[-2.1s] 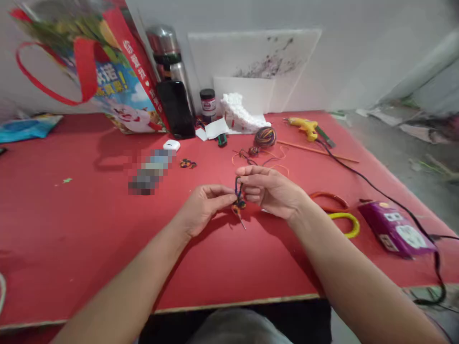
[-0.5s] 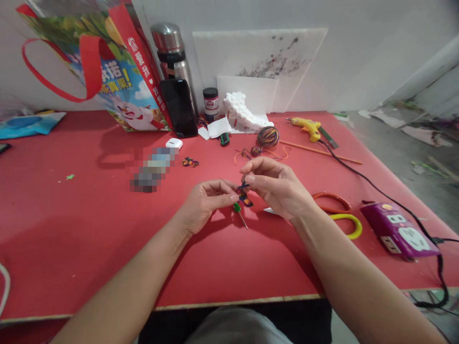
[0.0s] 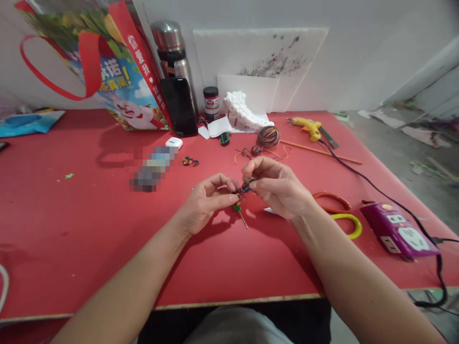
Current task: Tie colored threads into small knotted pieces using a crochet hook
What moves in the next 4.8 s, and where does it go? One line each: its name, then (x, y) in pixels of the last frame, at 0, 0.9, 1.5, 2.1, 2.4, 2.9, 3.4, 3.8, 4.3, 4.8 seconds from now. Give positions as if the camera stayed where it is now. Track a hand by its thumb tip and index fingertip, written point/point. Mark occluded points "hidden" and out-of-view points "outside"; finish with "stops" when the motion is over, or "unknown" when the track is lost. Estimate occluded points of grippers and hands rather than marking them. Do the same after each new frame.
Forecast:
multicolored knotted thread piece with loop: (243, 190) (240, 192) (237, 190) (236, 197) (232, 198) (236, 200) (242, 199) (237, 192) (239, 195) (240, 198)
right hand: (250, 188)/(251, 172) (247, 177)/(251, 164) (231, 186)/(242, 188) (238, 175)/(250, 184) (240, 174)/(240, 170) (230, 185)/(240, 192) (232, 177)/(247, 189) (230, 175)/(247, 190) stops

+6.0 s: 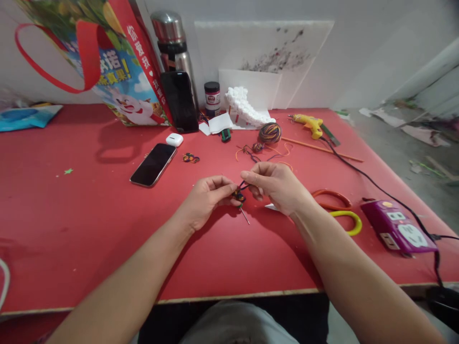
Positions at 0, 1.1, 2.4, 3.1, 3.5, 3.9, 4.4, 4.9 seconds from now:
left hand: (245, 185)/(236, 191) (247, 187)/(241, 191) (239, 191)/(230, 191) (246, 198)/(240, 188) (245, 200)/(240, 191) (247, 200)/(241, 193) (248, 189)/(239, 190) (248, 192)/(241, 191)
right hand: (237, 175)/(253, 184) (240, 179)/(244, 180) (245, 162)/(245, 174) (238, 177)/(249, 180) (244, 173)/(255, 179) stops

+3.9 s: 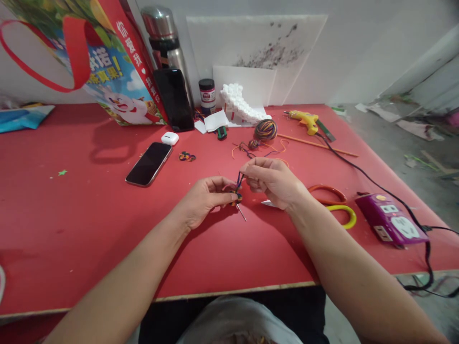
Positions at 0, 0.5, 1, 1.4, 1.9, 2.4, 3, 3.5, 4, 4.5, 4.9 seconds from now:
multicolored knotted thread piece with loop: (237, 193) (234, 195) (235, 196) (235, 195) (234, 195) (235, 196) (230, 180) (228, 183) (229, 185) (230, 188) (234, 187)
left hand: (243, 197)/(237, 190) (243, 186)/(235, 188) (243, 189)/(237, 189) (242, 187)/(236, 188) (241, 186)/(235, 187) (242, 190)/(236, 190) (230, 187)/(231, 190) (233, 181)/(230, 184) (235, 178)/(230, 179) (238, 182)/(232, 186) (240, 183)/(236, 186)
right hand: (239, 171)/(251, 175) (237, 169)/(246, 175) (238, 168)/(248, 175) (237, 168)/(248, 174) (237, 166)/(247, 174) (233, 167)/(245, 176) (221, 184)/(221, 178) (230, 181)/(227, 185) (234, 178)/(233, 178) (235, 177)/(231, 180) (236, 170)/(242, 173)

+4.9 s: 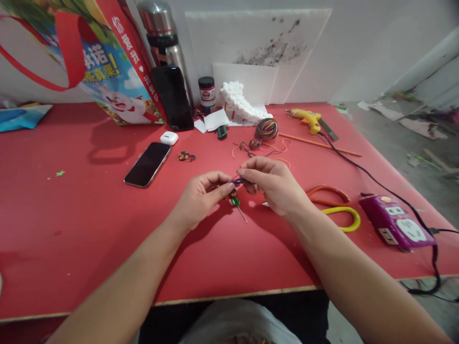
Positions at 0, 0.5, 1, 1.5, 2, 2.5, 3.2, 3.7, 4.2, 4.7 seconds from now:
multicolored knotted thread piece with loop: (235, 189) (228, 185) (231, 188) (223, 188) (220, 188) (225, 196) (230, 198) (229, 199) (225, 187) (229, 191)
left hand: (240, 185)/(236, 187) (235, 175)/(229, 179) (235, 179)/(232, 175) (231, 175)/(224, 176) (232, 174)/(225, 177) (236, 186)/(229, 185) (240, 191)/(235, 185) (239, 189)/(230, 191) (231, 178)/(222, 184) (232, 183)/(224, 188)
right hand: (237, 171)/(242, 174) (233, 179)/(234, 181) (233, 178)/(235, 181) (231, 180)/(236, 184) (234, 182)/(236, 187) (233, 184)/(228, 190) (235, 177)/(232, 184) (233, 179)/(229, 188) (223, 186)/(229, 176) (225, 179)/(232, 181)

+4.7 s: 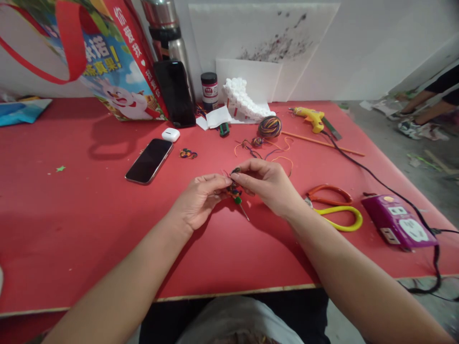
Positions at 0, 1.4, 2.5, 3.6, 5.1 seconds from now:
multicolored knotted thread piece with loop: (232, 188) (229, 188) (224, 179) (228, 178) (229, 185)
left hand: (235, 180)/(227, 185) (236, 178)/(228, 184) (228, 170)/(223, 176) (229, 173)/(224, 177) (234, 175)/(224, 181)
right hand: (229, 176)/(235, 179) (228, 179)/(234, 175) (245, 151)/(238, 163) (225, 194)/(220, 159) (229, 176)/(238, 169)

